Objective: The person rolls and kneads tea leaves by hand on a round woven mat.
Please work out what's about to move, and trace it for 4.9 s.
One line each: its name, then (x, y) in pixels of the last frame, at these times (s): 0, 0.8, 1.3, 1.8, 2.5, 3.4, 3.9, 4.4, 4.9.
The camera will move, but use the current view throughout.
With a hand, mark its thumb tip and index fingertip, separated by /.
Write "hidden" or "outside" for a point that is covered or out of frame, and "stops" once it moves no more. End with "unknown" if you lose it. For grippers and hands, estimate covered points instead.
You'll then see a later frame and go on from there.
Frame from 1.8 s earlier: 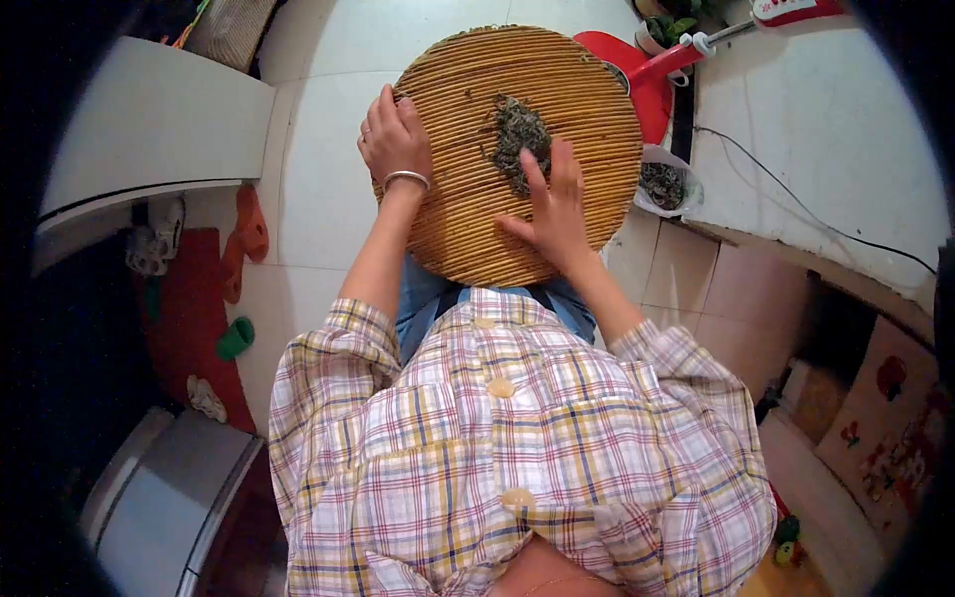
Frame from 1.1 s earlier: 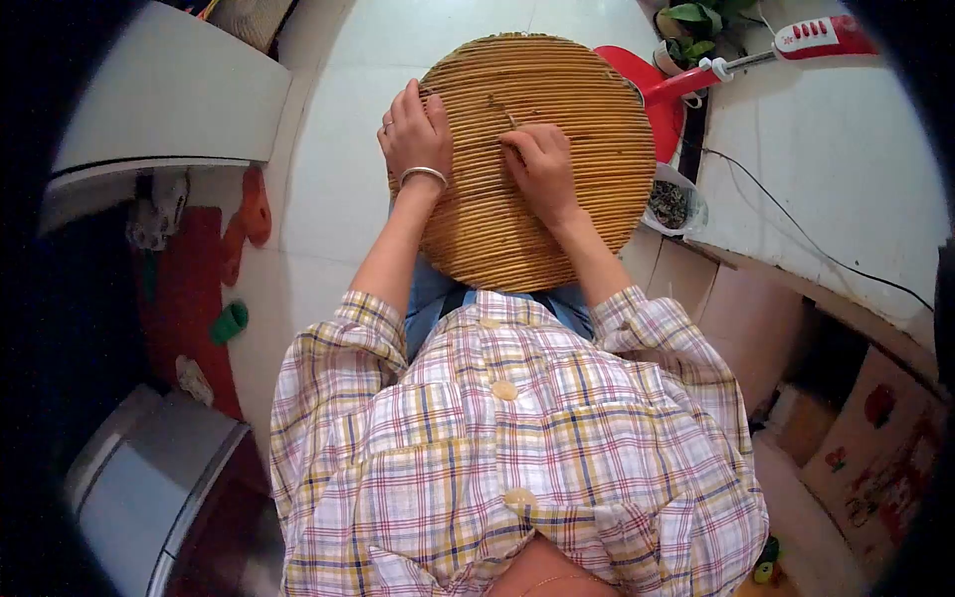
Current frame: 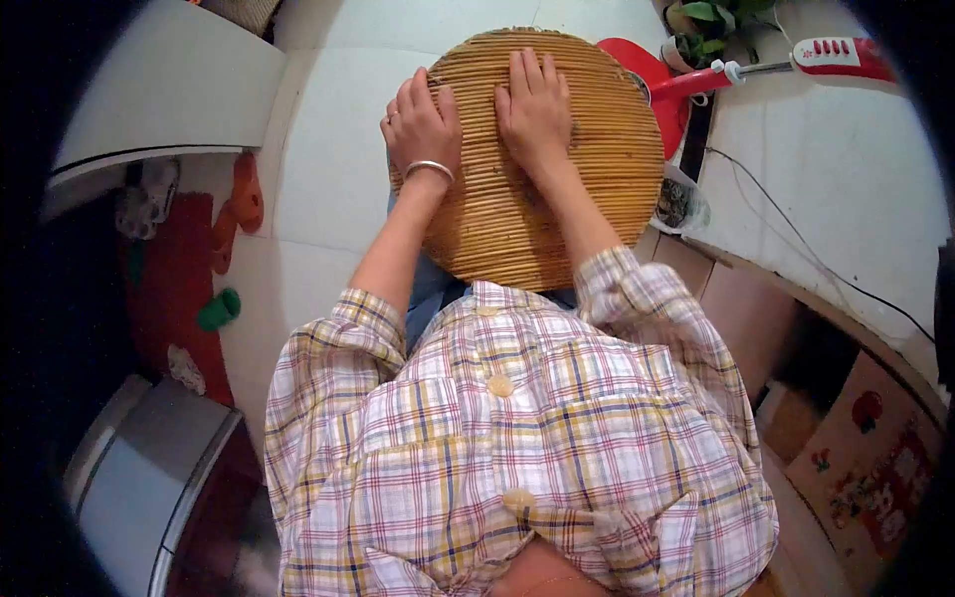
right hand: (500, 99)/(518, 61) (517, 134)/(527, 97) (518, 196)/(515, 161) (507, 157)/(523, 117) (497, 118)/(530, 78) (526, 145)/(525, 118) (496, 137)/(513, 101) (575, 182)/(578, 165) (500, 116)/(507, 82)

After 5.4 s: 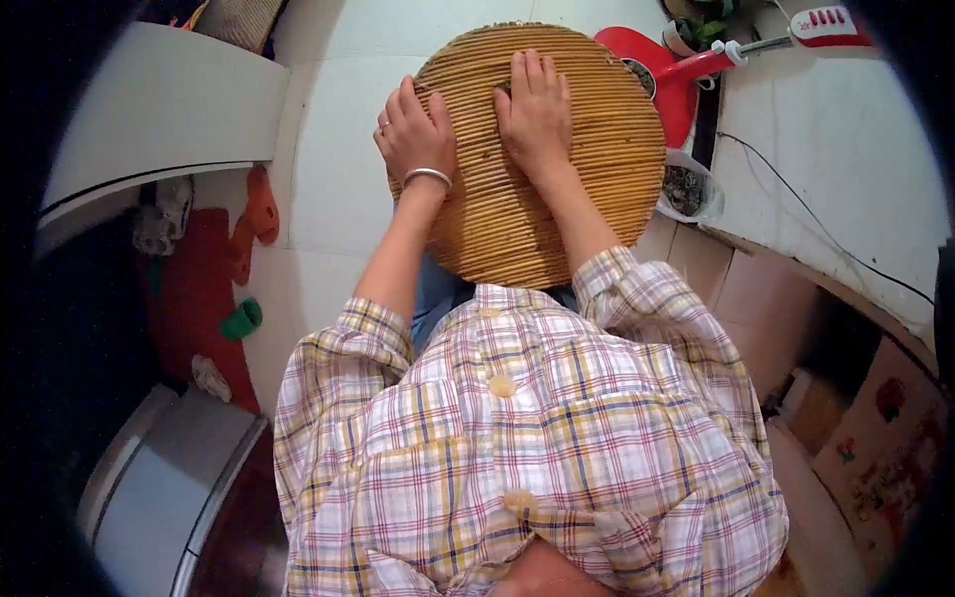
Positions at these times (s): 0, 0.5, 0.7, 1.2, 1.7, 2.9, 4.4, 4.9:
clump of dark green tea leaves: (516, 101) (522, 116) (523, 150) (536, 125) (524, 113) (513, 104) hidden hidden
right hand: (499, 103)/(520, 64) (501, 123)/(526, 82) (500, 148)/(526, 105) (511, 120)/(521, 83) (511, 99)/(524, 70) (496, 104)/(514, 64) (502, 123)/(520, 82) (506, 131)/(527, 89)

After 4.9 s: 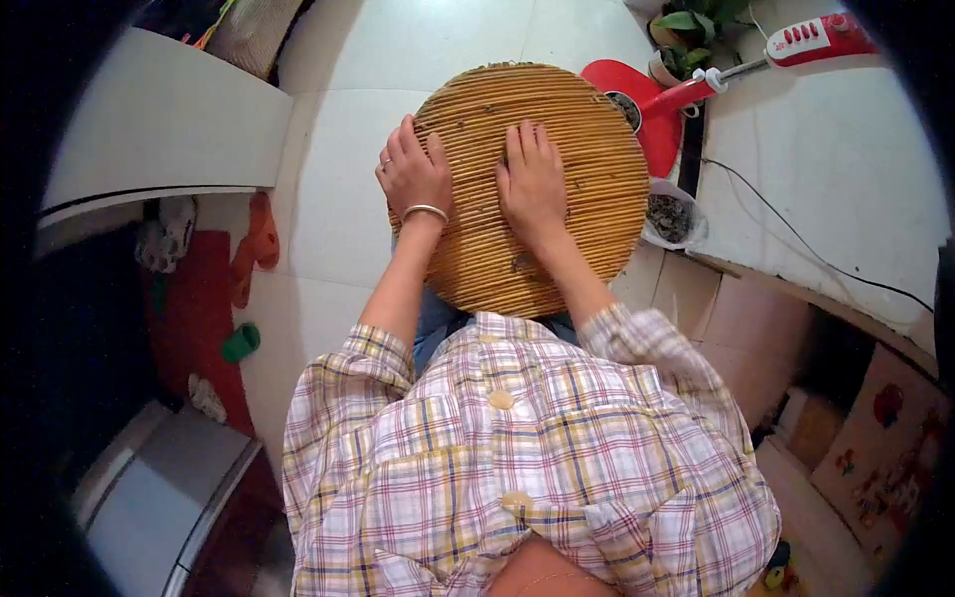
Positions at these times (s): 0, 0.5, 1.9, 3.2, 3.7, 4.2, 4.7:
clump of dark green tea leaves: hidden (494, 163) (501, 148) (526, 157) (516, 154) (569, 190) (499, 196)
right hand: (497, 168)/(516, 129) (470, 171)/(486, 125) (475, 153)/(494, 109) (512, 284)/(537, 214) (488, 182)/(506, 129) (551, 186)/(548, 169) (487, 202)/(481, 178)

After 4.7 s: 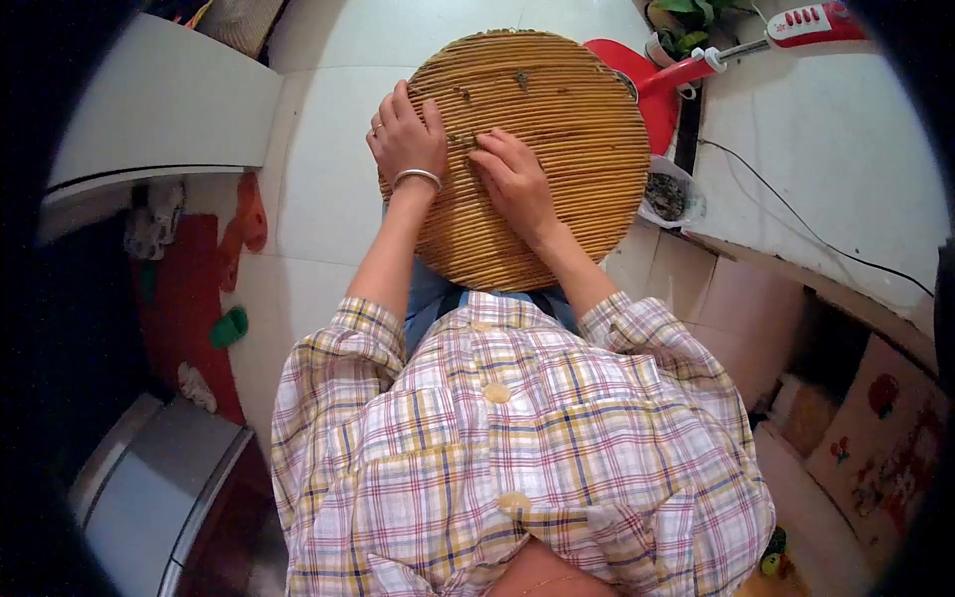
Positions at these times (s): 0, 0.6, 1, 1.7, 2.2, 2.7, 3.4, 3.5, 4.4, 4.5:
clump of dark green tea leaves: (495, 161) (494, 93) (500, 113) (510, 152) (542, 157) (560, 145) (522, 165) (515, 148) (515, 161) (508, 112)
left hand: (429, 102)/(400, 85) (421, 100)/(402, 83) (411, 101)/(399, 83) (451, 101)/(394, 77) (489, 126)/(459, 82) (431, 98)/(400, 74) stops
right hand: (484, 167)/(478, 141) (482, 91)/(484, 70) (469, 158)/(459, 145) (498, 162)/(508, 122) (538, 159)/(572, 119) (539, 137)/(538, 126) (499, 177)/(520, 130) (490, 151)/(514, 105) (484, 161)/(520, 112) (477, 122)/(518, 76)

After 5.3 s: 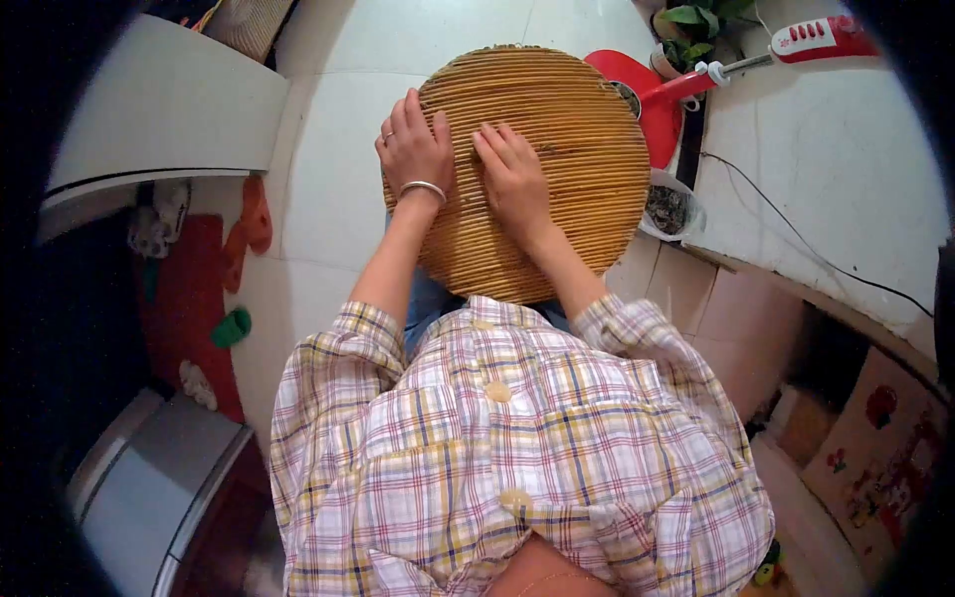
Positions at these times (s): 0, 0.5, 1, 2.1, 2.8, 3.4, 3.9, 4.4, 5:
clump of dark green tea leaves: hidden hidden (520, 155) (509, 130) (516, 121) hidden hidden hidden (524, 194)
right hand: (486, 164)/(478, 135) (474, 151)/(496, 105) (486, 179)/(515, 133) (473, 142)/(517, 94) (503, 112)/(501, 85) (483, 138)/(499, 99) (487, 124)/(482, 96) (506, 118)/(537, 79) (494, 190)/(524, 144)

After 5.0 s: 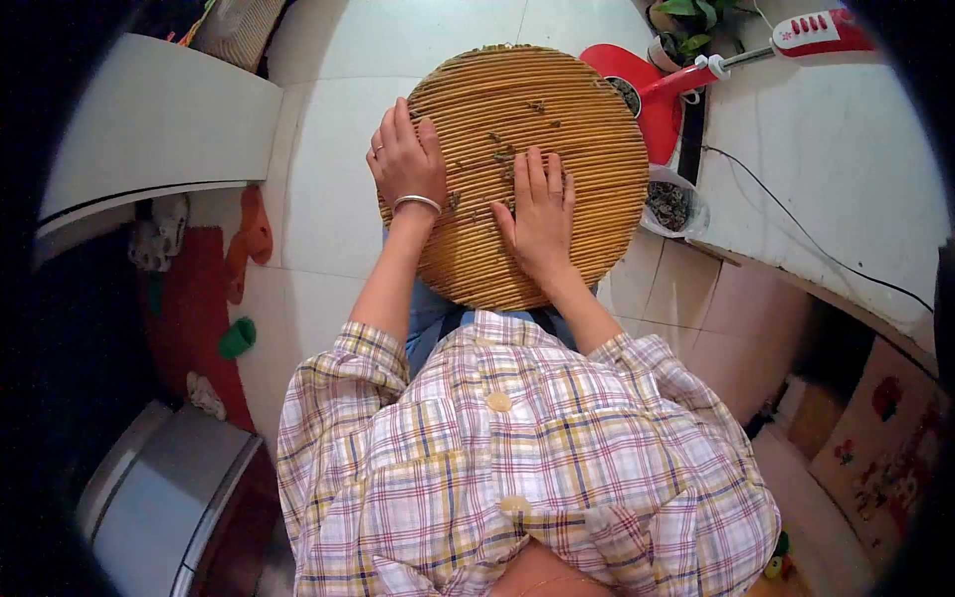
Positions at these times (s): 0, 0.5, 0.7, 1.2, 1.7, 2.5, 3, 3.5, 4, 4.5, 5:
clump of dark green tea leaves: (522, 201) (506, 202) (490, 141) (517, 131) (521, 174) (495, 150) (544, 105) (454, 203) (516, 216) (516, 188) (497, 154)
right hand: (492, 199)/(520, 151) (475, 205)/(495, 156) (441, 160)/(449, 112) (494, 136)/(514, 93) (491, 185)/(514, 139) (468, 186)/(490, 133) (540, 108)/(547, 73) (437, 206)/(430, 171) (500, 210)/(510, 169) (487, 188)/(503, 144) (466, 152)/(492, 101)

